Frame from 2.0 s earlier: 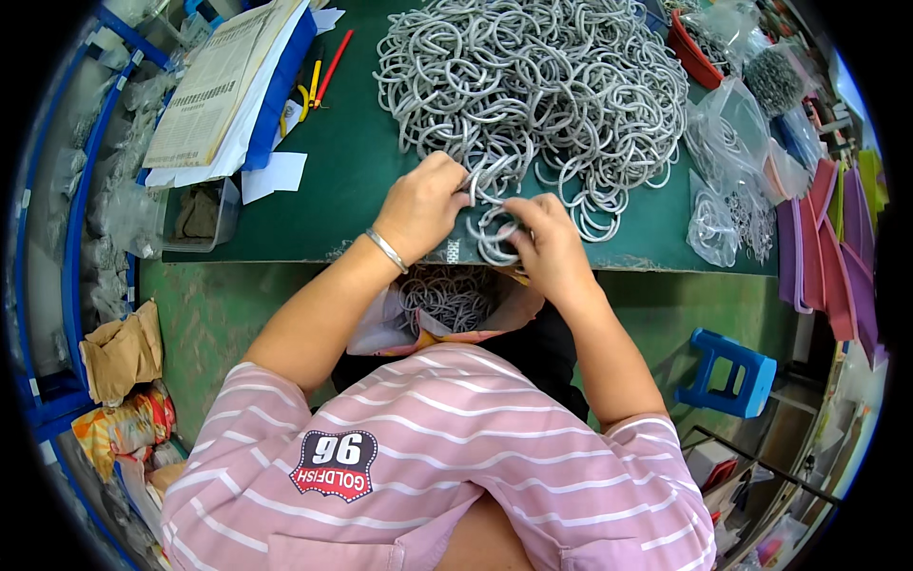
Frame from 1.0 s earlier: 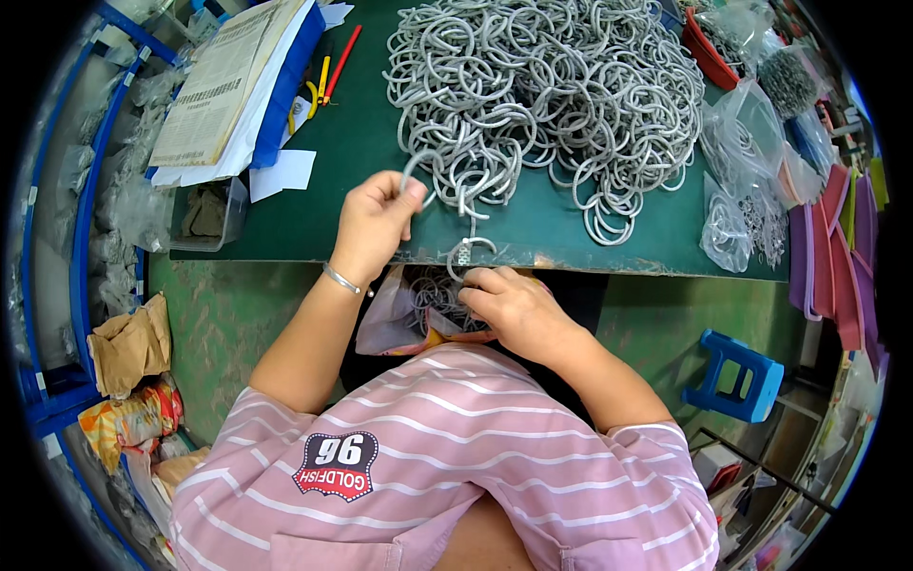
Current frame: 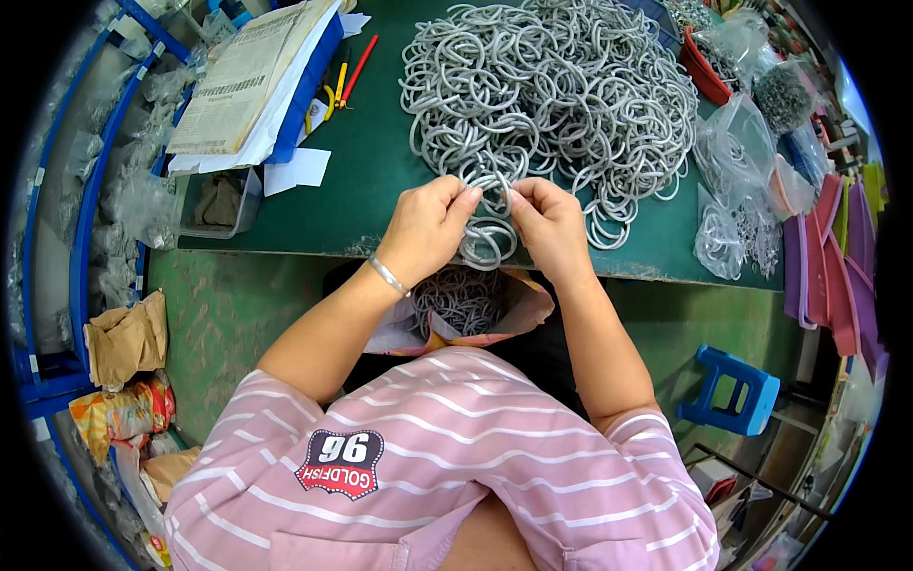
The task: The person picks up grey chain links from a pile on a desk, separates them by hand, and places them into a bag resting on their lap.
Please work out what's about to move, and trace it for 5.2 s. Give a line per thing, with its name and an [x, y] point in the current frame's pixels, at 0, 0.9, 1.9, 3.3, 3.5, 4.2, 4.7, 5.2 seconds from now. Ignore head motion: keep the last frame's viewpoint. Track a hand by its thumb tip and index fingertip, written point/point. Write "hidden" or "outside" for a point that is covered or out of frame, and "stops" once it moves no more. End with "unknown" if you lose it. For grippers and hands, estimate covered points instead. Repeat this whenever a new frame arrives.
tangled bunch of grey links: hidden hidden [498, 202] [477, 222] [471, 222] [477, 160] [461, 199] [463, 220]
left hand: [477, 195]/[459, 212] [467, 222]/[459, 210] [490, 239]/[483, 218] [455, 218]/[462, 180] [452, 213]/[458, 180] [459, 156]/[467, 133] [438, 210]/[431, 197] [436, 285]/[439, 267]
right hand: [507, 196]/[504, 203] [485, 227]/[499, 199] [531, 168]/[539, 146] [494, 224]/[490, 191] [485, 230]/[480, 200] [502, 172]/[499, 139] [519, 170]/[521, 160] [531, 214]/[537, 186]

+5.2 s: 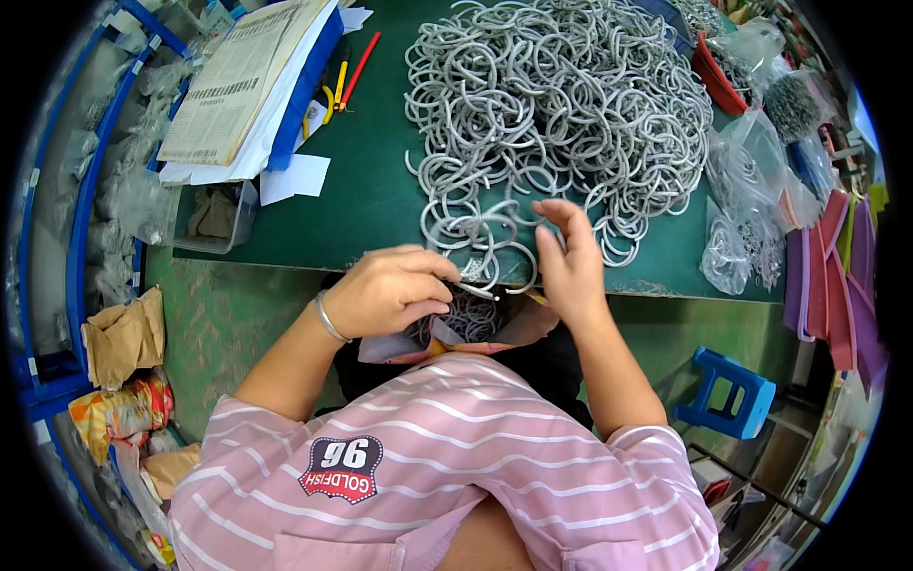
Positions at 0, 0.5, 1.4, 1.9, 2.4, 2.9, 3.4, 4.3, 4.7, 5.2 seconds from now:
small cluster of grey links: hidden hidden [489, 221] [470, 211] [481, 209] [493, 221] [497, 222] [479, 231] [459, 298] hidden
left hand: [443, 304]/[447, 286] [451, 318]/[451, 319] [459, 236]/[456, 218] [422, 211]/[422, 184] [469, 197]/[467, 177] [438, 206]/[441, 197] [493, 281]/[469, 201] [471, 241]/[474, 223] [453, 298]/[463, 291] [455, 339]/[453, 315]
right hand: [540, 230]/[548, 201] [490, 328]/[487, 318] [512, 224]/[502, 214] [499, 213]/[492, 200] [521, 204]/[506, 194] [532, 194]/[540, 183] [525, 214]/[533, 204] [522, 169]/[539, 173] [568, 185]/[575, 198] [615, 182]/[616, 162]

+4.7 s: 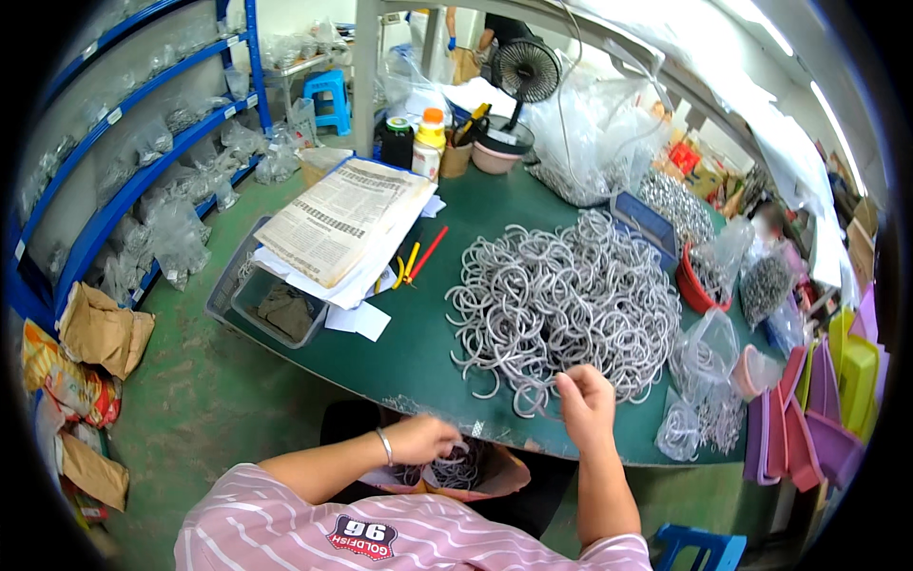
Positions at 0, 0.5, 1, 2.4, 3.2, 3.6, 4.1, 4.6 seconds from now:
left hand: [450, 449]/[458, 445] [432, 488]/[434, 469] [455, 473]/[456, 465] [445, 446]/[446, 441] [473, 372]/[468, 373] [455, 385]/[455, 377] [478, 369]/[478, 367] [483, 392]/[487, 390]
right hand: [556, 377]/[560, 387] [587, 376]/[590, 363] [520, 411]/[528, 385] [561, 379]/[561, 369] [531, 378]/[528, 370] [525, 381]/[523, 378] [536, 361]/[531, 357] [504, 421]/[526, 415]

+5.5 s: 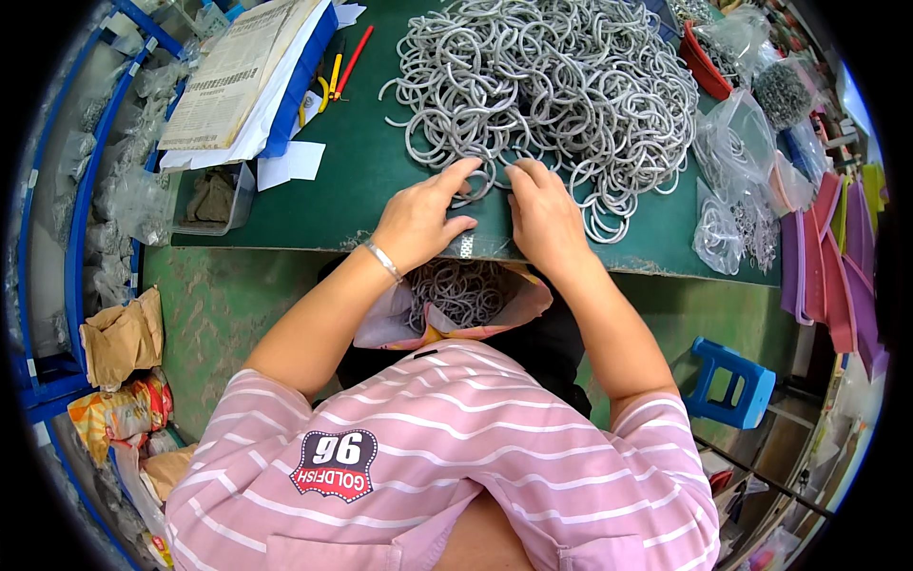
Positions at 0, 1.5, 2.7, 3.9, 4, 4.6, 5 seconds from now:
grey open ring link: hidden [389, 113] [326, 136] stops
small cluster of grey links: hidden hidden [577, 135] [450, 321] [450, 316] [436, 315] hidden
left hand: [469, 223]/[473, 164] [415, 129]/[405, 126] [462, 173]/[452, 162] [374, 187]/[386, 187] [378, 183]/[389, 182] [390, 198]/[397, 191] [385, 174]/[384, 145]
right hand: [514, 200]/[512, 186] [527, 121]/[528, 116] [573, 119]/[580, 116] [470, 325]/[469, 318] [469, 317]/[468, 312] [439, 313]/[438, 310] [503, 177]/[496, 166]

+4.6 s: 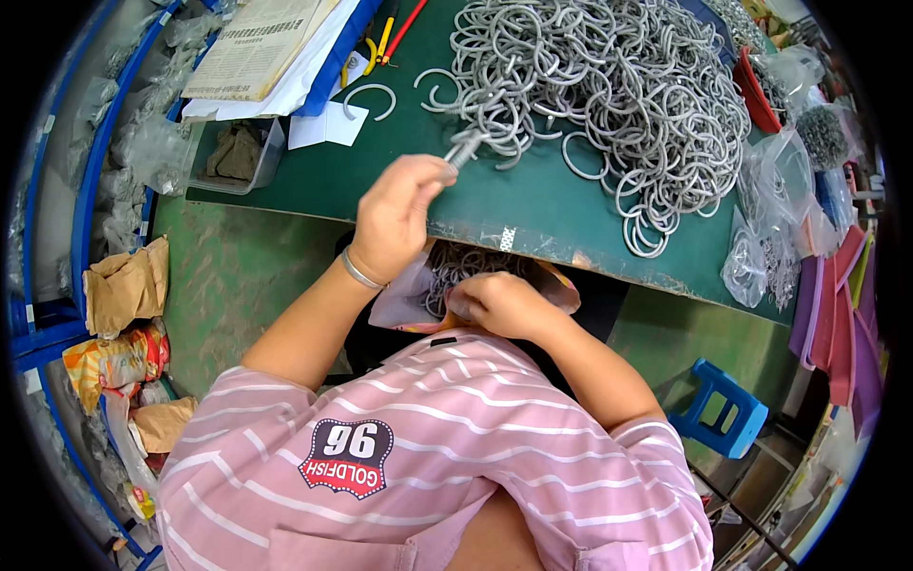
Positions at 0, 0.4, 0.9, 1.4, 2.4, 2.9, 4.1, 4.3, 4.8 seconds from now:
pink and yellow woven bag: [471, 283] [471, 283] [471, 283] [501, 287] [480, 273] [468, 265] [448, 305] [420, 284] [424, 294]
grey open ring link: [369, 100] [369, 100] [390, 103] [489, 287] hidden hidden hidden hidden hidden
white paper slip: [340, 124] [340, 124] [374, 135] [378, 118] stops
left hand: [435, 176]/[444, 170] [429, 149]/[433, 118] [368, 90]/[373, 81] [461, 264]/[474, 253] [412, 304]/[421, 292] [420, 304]/[422, 311] [410, 352]/[406, 354] [376, 321]/[372, 318] [371, 312]/[372, 319]
right hand: [464, 302]/[462, 297] [556, 172]/[551, 159] [525, 283]/[529, 271] [494, 337]/[494, 331] [559, 301]/[572, 285] [509, 317]/[510, 309] [502, 325]/[513, 318] [452, 288]/[474, 284] [481, 332]/[500, 323]

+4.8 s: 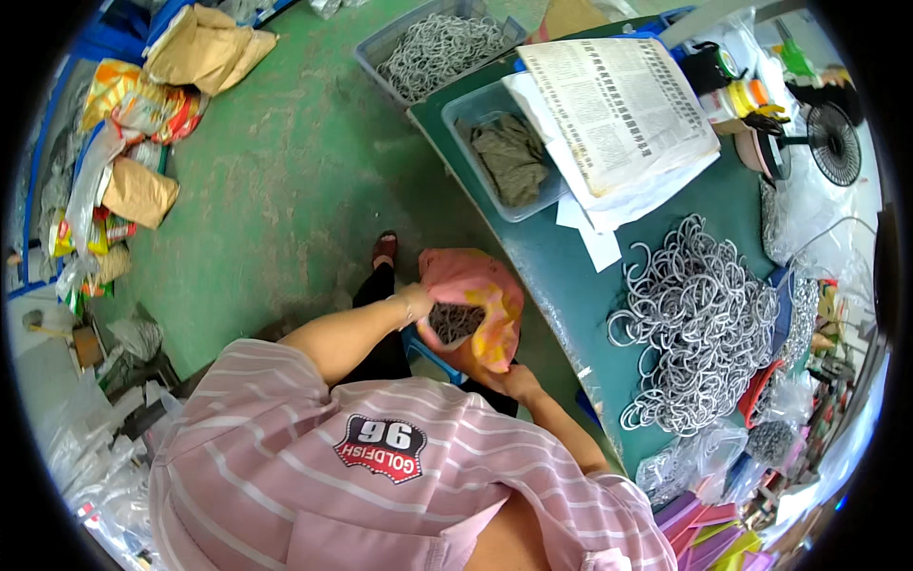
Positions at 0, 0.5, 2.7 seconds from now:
pink and yellow woven bag: [468, 307] [468, 310] [415, 141]
left hand: [433, 295]/[425, 298] [412, 331]/[411, 330] [286, 181]/[283, 183]
right hand: [491, 373]/[502, 373] [484, 395]/[491, 398] [476, 470]/[472, 471]

